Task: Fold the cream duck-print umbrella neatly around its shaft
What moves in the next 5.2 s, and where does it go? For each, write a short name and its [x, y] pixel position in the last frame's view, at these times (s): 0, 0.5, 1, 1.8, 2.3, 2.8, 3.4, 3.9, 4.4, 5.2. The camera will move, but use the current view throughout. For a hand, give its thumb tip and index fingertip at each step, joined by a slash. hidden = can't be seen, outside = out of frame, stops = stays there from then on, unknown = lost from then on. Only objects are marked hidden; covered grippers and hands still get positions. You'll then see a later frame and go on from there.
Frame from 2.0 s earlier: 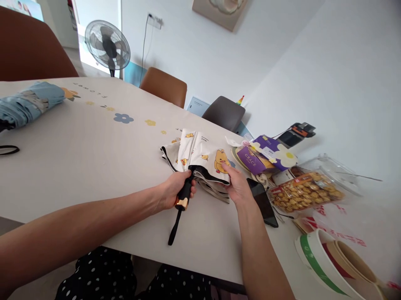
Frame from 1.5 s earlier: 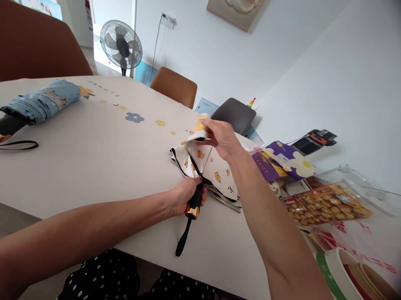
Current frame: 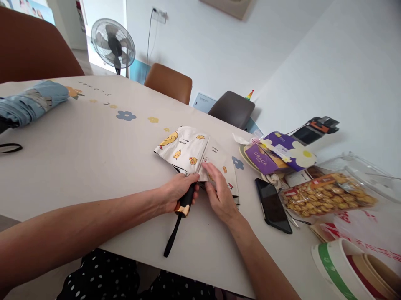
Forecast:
cream duck-print umbrella: [197, 162] [197, 165] [197, 165] [196, 164] [189, 161] [187, 161] [195, 164] [199, 165] [198, 164] [192, 161]
left hand: [201, 176]/[197, 183] [200, 175]/[194, 181] [200, 175]/[194, 181] [198, 176]/[195, 182] [196, 176]/[194, 181] [199, 171]/[194, 180] [197, 168]/[193, 179] [198, 170]/[193, 179] [198, 169]/[195, 180] [195, 168]/[195, 179]
right hand: [209, 183]/[208, 162] [251, 173]/[250, 166] [237, 175]/[241, 183] [232, 121]/[237, 128] [182, 130]/[185, 135] [178, 128]/[178, 131] unknown

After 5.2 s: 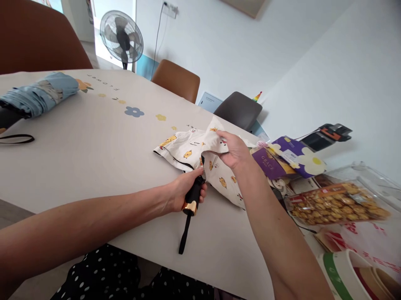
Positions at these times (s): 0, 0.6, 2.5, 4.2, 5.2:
cream duck-print umbrella: [200, 163] [196, 162] [202, 159] [191, 160] [207, 152]
left hand: [204, 169]/[204, 180] [209, 170]/[203, 183] [203, 164]/[206, 174] [205, 168]/[201, 179] [214, 163]/[211, 171]
right hand: [215, 133]/[214, 130] [201, 136]/[201, 132] [249, 164]/[242, 167] [183, 132]/[184, 132] [237, 150]/[226, 151]

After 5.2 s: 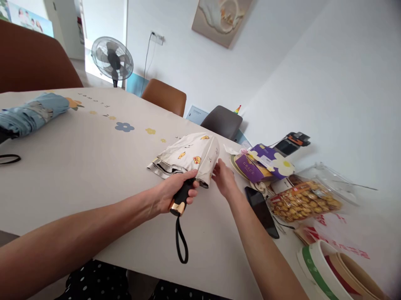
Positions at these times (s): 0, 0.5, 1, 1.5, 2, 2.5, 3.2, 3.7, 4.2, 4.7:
cream duck-print umbrella: [192, 162] [201, 160] [198, 166] [191, 170] stops
left hand: [198, 170]/[196, 178] [198, 168]/[196, 180] [194, 174]/[193, 182] [192, 178]/[188, 184] stops
right hand: [218, 158]/[210, 160] [229, 163]/[208, 163] [238, 174]/[236, 173] [233, 178]/[235, 180] [226, 182]/[228, 187] [220, 180]/[228, 189] [232, 171]/[225, 169] [235, 184]/[239, 186] [234, 184]/[238, 187] [222, 145]/[226, 146]

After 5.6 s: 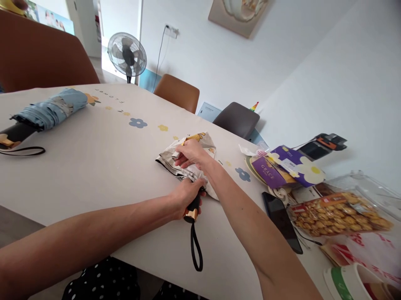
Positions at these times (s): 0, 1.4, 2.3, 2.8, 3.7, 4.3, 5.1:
cream duck-print umbrella: [194, 165] [197, 167] [200, 168] [200, 168] [192, 166] [192, 163] [199, 172]
left hand: [205, 179]/[202, 187] [202, 176]/[201, 187] [203, 176]/[203, 190] [203, 176]/[203, 186] [202, 178]/[200, 181] [201, 175]/[203, 181] [211, 184]/[210, 191]
right hand: [172, 150]/[176, 152] [234, 184]/[236, 193] [237, 182]/[238, 183] [244, 155]/[245, 155] [163, 123]/[168, 127] [213, 161]/[210, 152] [200, 165]/[192, 167]

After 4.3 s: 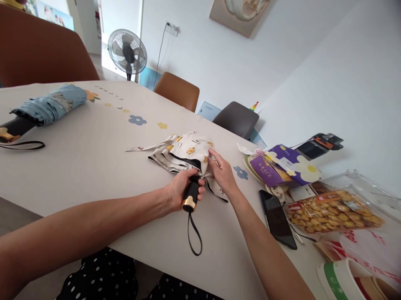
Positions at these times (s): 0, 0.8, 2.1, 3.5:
cream duck-print umbrella: [190, 160] [197, 169] [200, 168] [197, 163]
left hand: [199, 171]/[201, 177] [208, 180]/[207, 186] [205, 175]/[201, 183] [202, 174]/[201, 182]
right hand: [210, 158]/[209, 149] [198, 162]/[190, 164] [248, 177]/[247, 178] [237, 138]/[239, 140]

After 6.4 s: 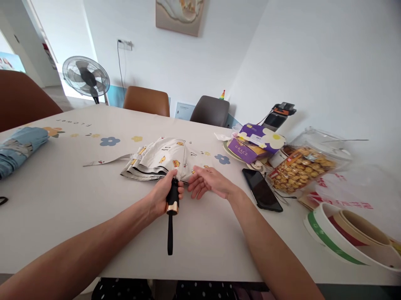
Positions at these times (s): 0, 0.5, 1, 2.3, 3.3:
cream duck-print umbrella: [169, 163] [168, 165] [180, 161] [195, 152] [222, 150]
left hand: [178, 171]/[179, 180] [178, 170]/[180, 182] [187, 177]/[189, 192] [170, 148]/[173, 150] unknown
right hand: [195, 166]/[191, 181] [182, 170]/[181, 184] [183, 168]/[184, 186] [199, 170]/[204, 180] [193, 184]/[200, 190]

